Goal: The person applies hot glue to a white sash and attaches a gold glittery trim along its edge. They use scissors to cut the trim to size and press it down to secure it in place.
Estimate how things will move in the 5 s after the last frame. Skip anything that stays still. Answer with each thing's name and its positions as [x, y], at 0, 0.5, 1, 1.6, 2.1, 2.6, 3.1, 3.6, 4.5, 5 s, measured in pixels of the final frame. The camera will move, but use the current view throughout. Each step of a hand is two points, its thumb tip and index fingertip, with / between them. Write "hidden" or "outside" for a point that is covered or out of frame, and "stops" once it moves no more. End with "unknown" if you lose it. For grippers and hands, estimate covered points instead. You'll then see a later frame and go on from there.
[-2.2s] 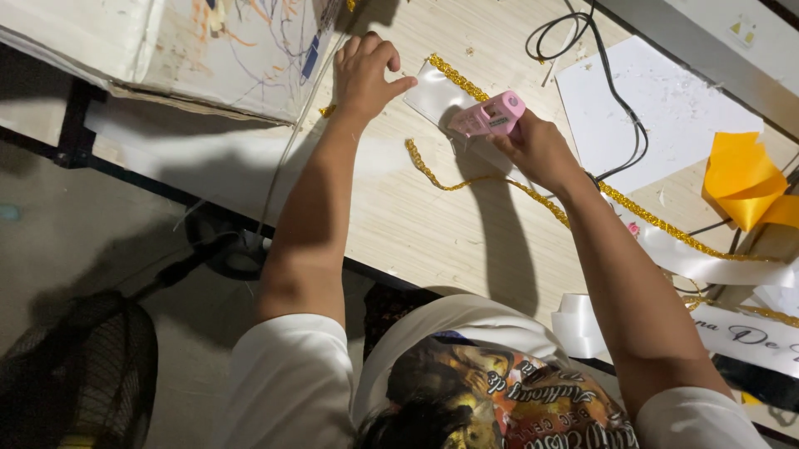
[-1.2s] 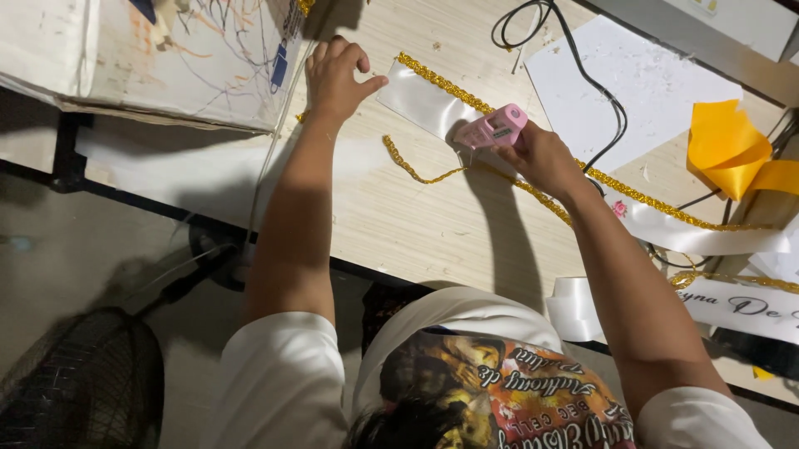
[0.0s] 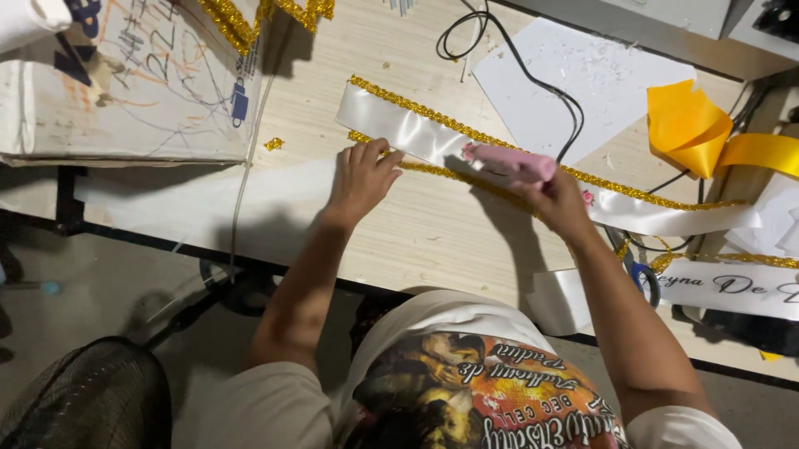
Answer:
pink hot glue gun: [514, 166] [598, 105] [590, 98] stops
long gold glitter trim: [449, 173] [482, 179] [481, 176] [484, 181] [395, 172] [407, 149] [408, 143] [410, 141] [419, 149] [425, 148]
left hand: [400, 174]/[402, 154] [404, 198]/[401, 191] [410, 192]/[404, 186] [400, 189]/[399, 181] [372, 180]/[369, 171] [344, 136]/[349, 130] [350, 125]/[337, 114] [350, 132]/[346, 122] [367, 148]/[361, 126] [365, 147]/[363, 126]
right hand: [517, 189]/[519, 173] [599, 125]/[604, 101] [585, 169]/[573, 157] [409, 172]/[394, 163] [423, 180]/[418, 179] [427, 156]/[428, 151] [432, 152]/[436, 150] [433, 153]/[438, 150] [438, 159]/[443, 159] [441, 156]/[446, 155]

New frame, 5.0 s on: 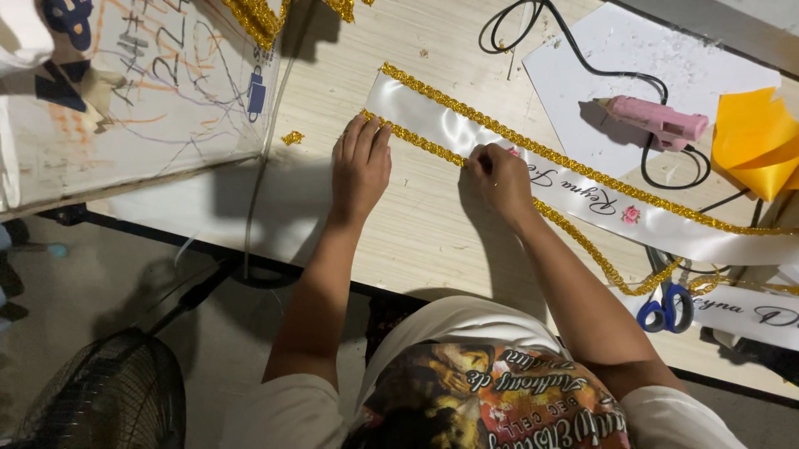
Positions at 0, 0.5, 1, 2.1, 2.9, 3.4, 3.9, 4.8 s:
long gold glitter trim: [454, 158] [455, 159] [448, 156] [452, 154] [483, 173] [495, 180] [503, 181] [508, 180]
left hand: [387, 147]/[385, 126] [386, 146]/[385, 125] [386, 146]/[385, 125] [390, 148]/[390, 128] [391, 150]/[394, 128] [389, 150]/[393, 130] [375, 142]/[368, 123] [295, 124]/[295, 117]
right hand: [470, 161]/[475, 159] [469, 162]/[476, 159] [484, 167]/[468, 157] [478, 158]/[468, 146] [428, 187]/[432, 157] [442, 191]/[445, 166] stops

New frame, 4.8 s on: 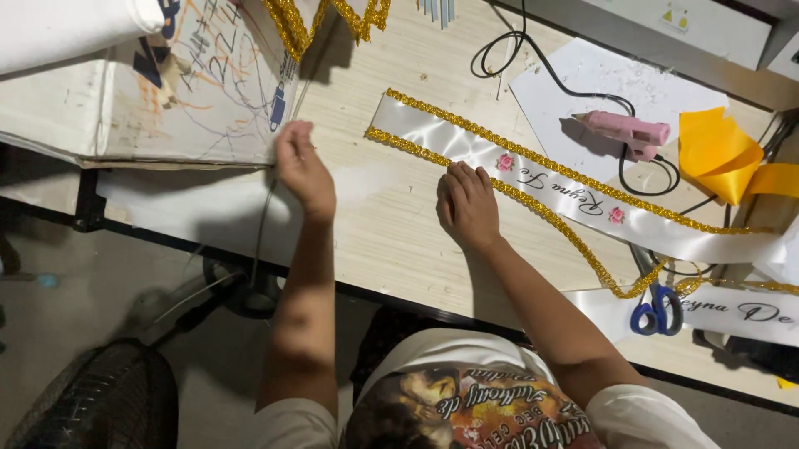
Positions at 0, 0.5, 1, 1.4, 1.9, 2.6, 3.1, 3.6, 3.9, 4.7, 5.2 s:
long gold glitter trim: [499, 186] [498, 186] [501, 189] [510, 195] [495, 187] [461, 168] [451, 165] [457, 169] [486, 181] [501, 198] [493, 200]
left hand: [308, 132]/[308, 125] [388, 166]/[391, 157] [394, 169]/[391, 150] [400, 173]/[399, 144] [402, 171]/[400, 144] [402, 168]/[400, 145] [399, 170]/[399, 144] [400, 170]/[399, 146] [401, 169]/[402, 146] [393, 181]/[402, 185] [464, 210]/[461, 204]
right hand: [444, 197]/[448, 173] [444, 194]/[447, 173] [445, 196]/[448, 173] [439, 174]/[446, 155] [422, 179]/[420, 152] [472, 190]/[471, 168] [462, 191]/[464, 166] [458, 196]/[459, 174] [493, 207]/[497, 186] [510, 211]/[515, 205] [498, 224]/[505, 217]

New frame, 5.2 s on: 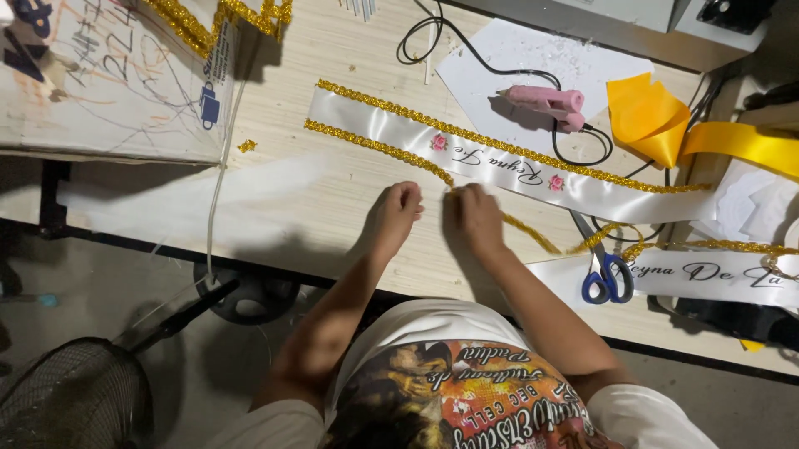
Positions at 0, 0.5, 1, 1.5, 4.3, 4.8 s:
long gold glitter trim: [447, 180] [425, 217] [426, 192] [503, 181] [386, 238] [431, 191]
left hand: [418, 191]/[417, 186] [367, 167]/[368, 159] [392, 178]/[382, 159] [564, 256]/[561, 245] [337, 229]/[327, 218] [353, 158]/[340, 149]
right hand: [455, 202]/[460, 194] [467, 234]/[472, 223] [531, 259]/[522, 242] [488, 267]/[488, 256] unknown

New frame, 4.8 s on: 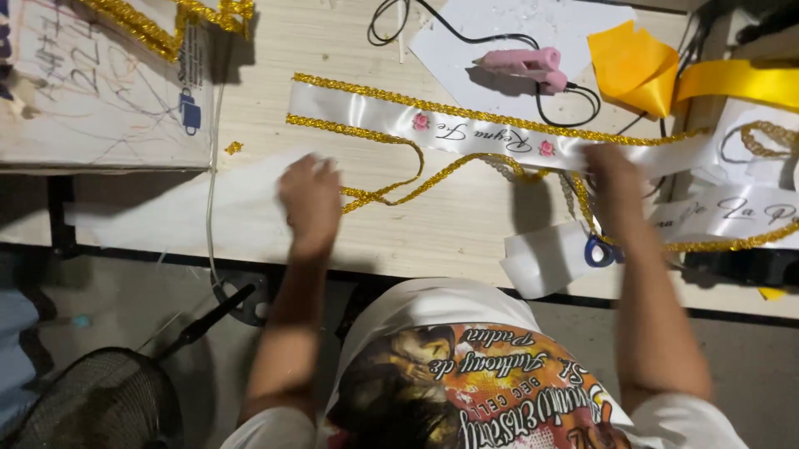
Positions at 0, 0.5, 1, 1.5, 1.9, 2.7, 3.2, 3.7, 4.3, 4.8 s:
long gold glitter trim: [418, 191] [409, 204] [387, 206] [380, 210] [377, 212] [379, 212] [378, 211] [380, 207] [411, 199] [400, 198]
left hand: [338, 171]/[325, 164] [352, 166]/[361, 142] [358, 166]/[365, 146] [299, 139]/[274, 131] [298, 135]/[276, 122] [295, 136]/[284, 129] [286, 122]/[271, 114] [322, 131]/[326, 127] [352, 138]/[351, 132] [342, 143]/[347, 139]
right hand: [595, 168]/[588, 160] [485, 190]/[473, 181] [408, 171]/[404, 158] [388, 168]/[378, 149] [388, 170]/[379, 150] [387, 167]/[378, 149] [391, 170]/[381, 143] [393, 171]/[383, 147] [428, 164]/[431, 153] [422, 196]/[419, 180]

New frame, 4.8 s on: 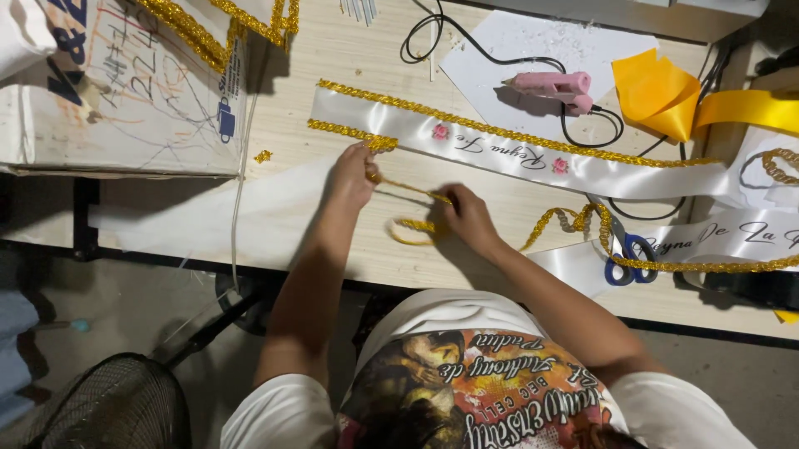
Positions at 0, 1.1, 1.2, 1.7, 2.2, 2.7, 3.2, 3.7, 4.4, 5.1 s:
pink hot glue gun: [553, 87] [545, 91] [543, 93] [547, 39] [428, 124] [411, 121] [409, 122] [415, 121] [437, 129] [459, 135]
long gold glitter trim: [422, 206] [422, 246] [423, 243] [422, 235] [420, 232] stops
right hand: [445, 205]/[443, 188] [553, 110]/[589, 84] [547, 107]/[568, 84] [544, 71]/[553, 51] [440, 140]/[443, 128] [423, 136]/[429, 126] [416, 137]/[427, 123] [423, 138]/[434, 125] [444, 145]/[461, 136] [470, 149]/[480, 141]

